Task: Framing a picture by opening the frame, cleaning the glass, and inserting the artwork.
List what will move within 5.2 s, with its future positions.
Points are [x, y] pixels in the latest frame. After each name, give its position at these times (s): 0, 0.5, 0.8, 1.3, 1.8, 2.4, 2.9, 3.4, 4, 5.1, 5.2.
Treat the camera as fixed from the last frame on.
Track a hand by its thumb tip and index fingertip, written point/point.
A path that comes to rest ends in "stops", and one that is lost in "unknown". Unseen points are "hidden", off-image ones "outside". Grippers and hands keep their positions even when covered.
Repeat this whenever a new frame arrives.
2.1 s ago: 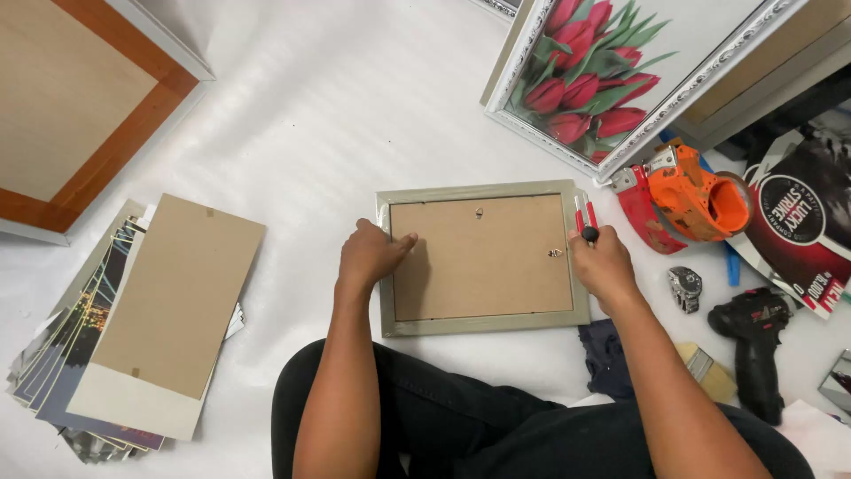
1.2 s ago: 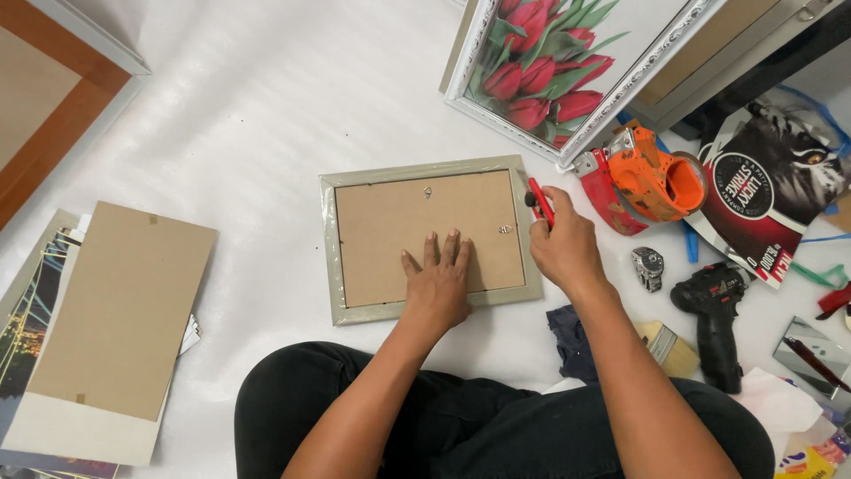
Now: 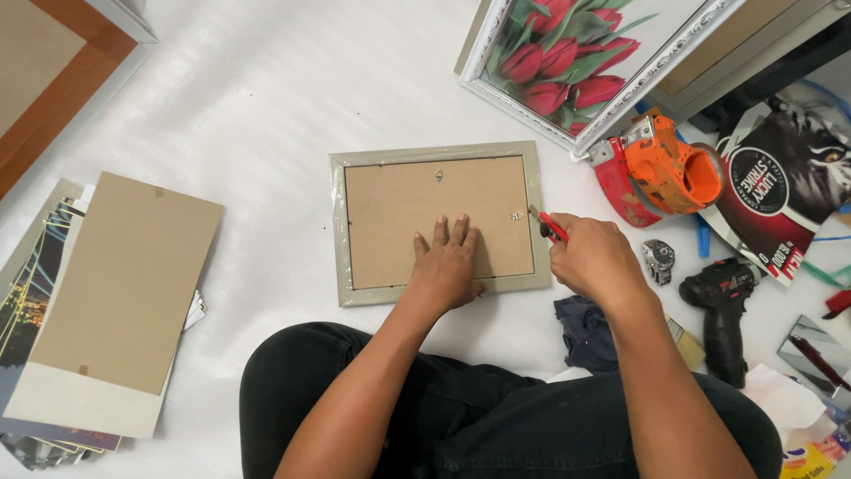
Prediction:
red utility knife: [552, 228] [556, 254] [559, 278] [398, 221] [335, 196] [336, 262] [352, 280] [355, 269] [392, 267] [440, 262] [458, 259]
left hand: [483, 291]/[471, 231] [486, 285]/[472, 230] [357, 192]/[314, 153] [327, 217]/[318, 217] [318, 216]/[323, 209] [323, 215]/[324, 208] [336, 230]/[322, 216] [349, 225]/[332, 215] [347, 230]/[332, 214] [347, 240]/[335, 220] [350, 240]/[332, 215]
right hand: [561, 250]/[550, 224] [574, 276]/[561, 252] [575, 301]/[562, 279] [409, 239]/[401, 209] [337, 215]/[339, 186] [338, 285]/[341, 255] [364, 303]/[357, 276] [393, 271]/[361, 261] [428, 265]/[399, 263] [485, 256]/[457, 259] [503, 254]/[475, 257]

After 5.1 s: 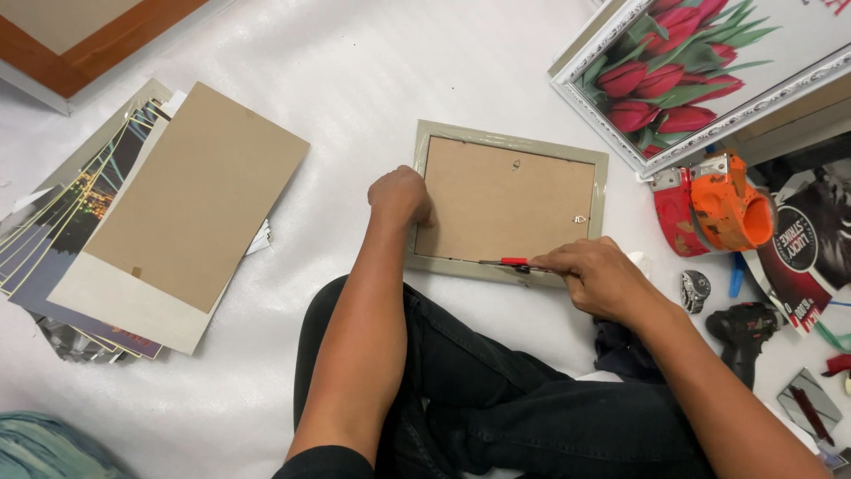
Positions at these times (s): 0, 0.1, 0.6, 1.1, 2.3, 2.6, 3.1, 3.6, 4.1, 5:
red utility knife: [519, 265] [537, 266] [582, 274] [611, 264] [521, 145] [562, 154] [612, 162] [673, 193] [641, 219] [591, 220]
left hand: [424, 225]/[412, 203] [427, 226]/[410, 198] [428, 226]/[410, 198] [438, 225]/[406, 205] [433, 215]/[410, 200] [434, 214]/[408, 198] [433, 215]/[405, 206] [431, 217]/[403, 208] [418, 211]/[387, 210] [417, 202]/[389, 192]
right hand: [567, 268]/[537, 266] [585, 270]/[554, 267] [639, 282]/[600, 278] [675, 279]/[627, 263] [561, 149]/[536, 137] [607, 159]/[579, 147] [661, 178]/[631, 155] [705, 217]/[686, 195] [653, 233]/[649, 202] [580, 233]/[588, 246]

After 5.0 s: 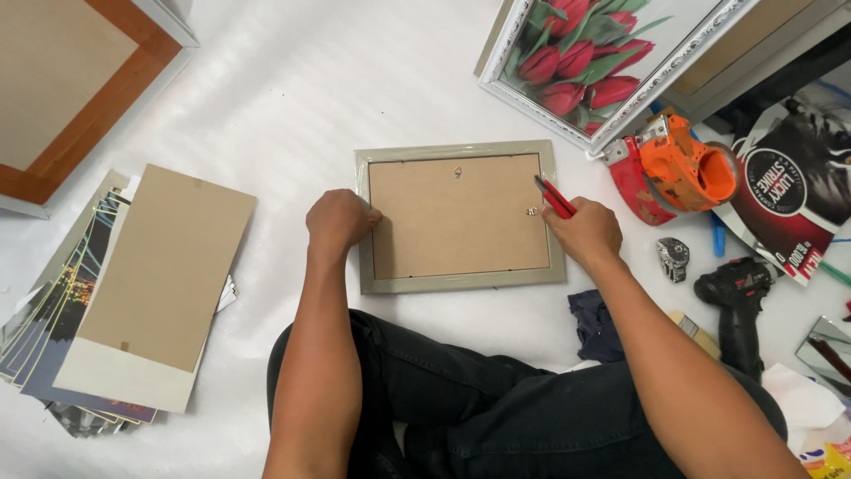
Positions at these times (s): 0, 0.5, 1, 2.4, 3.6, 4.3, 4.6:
grey-beige picture frame: [459, 217] [459, 217] [459, 217] [466, 227] [473, 230] stops
brown backing board with metal hangers: [459, 217] [459, 217] [459, 217] [465, 228] [472, 228] [477, 221] [509, 209]
red utility knife: [556, 198] [547, 201] [541, 204] [545, 194] [569, 188] [584, 192] [638, 171]
left hand: [378, 220]/[353, 217] [378, 215]/[354, 212] [378, 209]/[354, 216] [374, 195]/[368, 175] [377, 191]/[375, 173] [372, 184]/[372, 172] [383, 148]/[387, 175]
right hand: [547, 214]/[561, 224] [548, 215]/[559, 224] [541, 217]/[549, 216] [546, 223]/[552, 221] [555, 224]/[551, 208] [556, 203]/[558, 196] [608, 183]/[607, 175]

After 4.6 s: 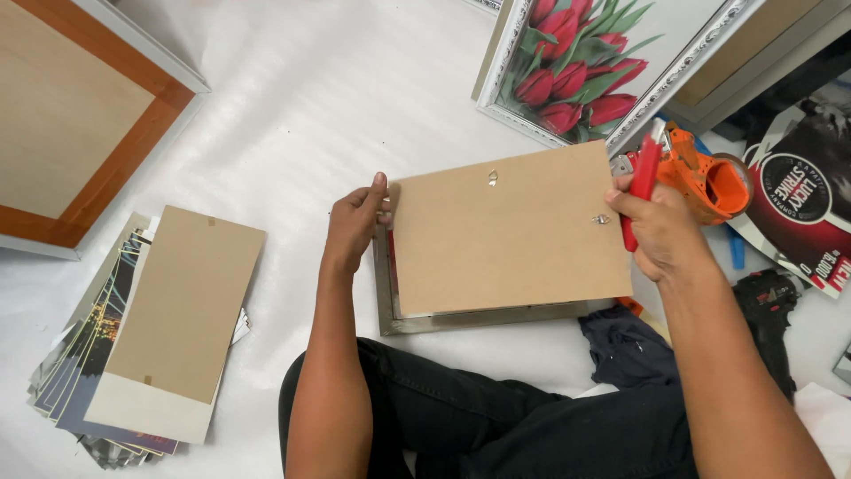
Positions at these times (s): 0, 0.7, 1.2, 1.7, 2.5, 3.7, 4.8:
brown backing board with metal hangers: [509, 230] [343, 111] [303, 133] [308, 139] stops
red utility knife: [641, 186] [603, 207] [603, 223] [604, 235] stops
clear plastic film: hidden [474, 254] [474, 254] [474, 254] [480, 258] [482, 189] [461, 161]
left hand: [382, 176]/[390, 200] [315, 178]/[313, 170] [283, 184]/[277, 184] [382, 205]/[354, 185] [438, 299]/[434, 299] [435, 188]/[391, 143] [404, 219]/[372, 227]
right hand: [613, 197]/[612, 188] [599, 233]/[613, 230] [590, 238]/[610, 240] [543, 263]/[545, 260] [541, 287]/[544, 285] [544, 210]/[578, 140] [562, 231]/[580, 220]

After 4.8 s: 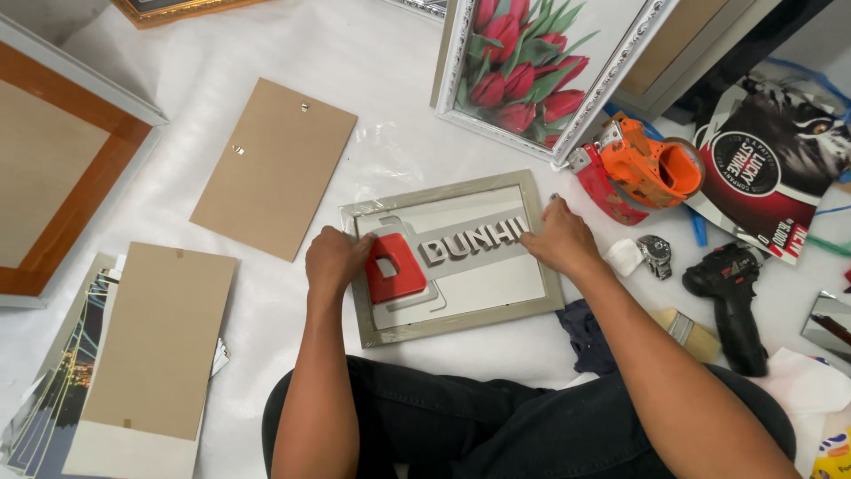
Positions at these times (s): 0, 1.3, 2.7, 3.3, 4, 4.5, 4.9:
Dunhill printed sheet: [451, 258] [451, 258] [451, 258] [463, 242] [467, 225] outside outside
clear plastic film: [412, 176] [412, 176] [441, 149] [438, 137] stops
left hand: [374, 239]/[345, 250] [404, 247]/[386, 217] [482, 184]/[443, 150] [436, 288]/[393, 255] [465, 309]/[419, 245] [470, 302]/[414, 232] [464, 298]/[410, 233]
right hand: [531, 234]/[549, 221] [483, 261]/[514, 199] [512, 282]/[520, 213] [508, 280]/[510, 208] [531, 225]/[554, 198] outside [805, 199]/[792, 214]

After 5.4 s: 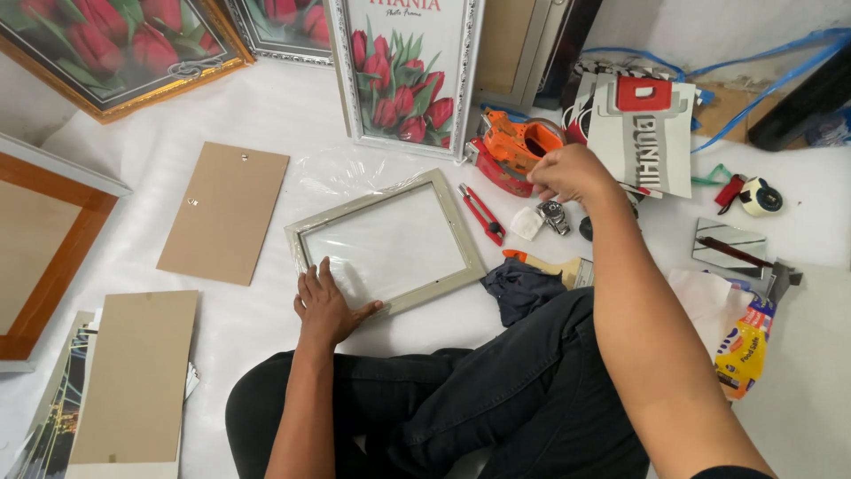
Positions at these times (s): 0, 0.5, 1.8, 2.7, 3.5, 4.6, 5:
grey-beige picture frame: [386, 247] [386, 247] [356, 264] [367, 262] stops
folded white tissue: [527, 222] [527, 222] [401, 220] [382, 218] [309, 309] [356, 296] [390, 280]
left hand: [380, 302]/[326, 260] [376, 294]/[322, 261] [277, 270]/[248, 263] [288, 281]/[281, 265] [301, 281]/[285, 266] stops
right hand: [534, 179]/[535, 177] [509, 292]/[513, 271] [409, 223]/[405, 216] [368, 246]/[387, 216] [319, 336]/[315, 317] [335, 325]/[365, 297] [360, 305]/[400, 281]

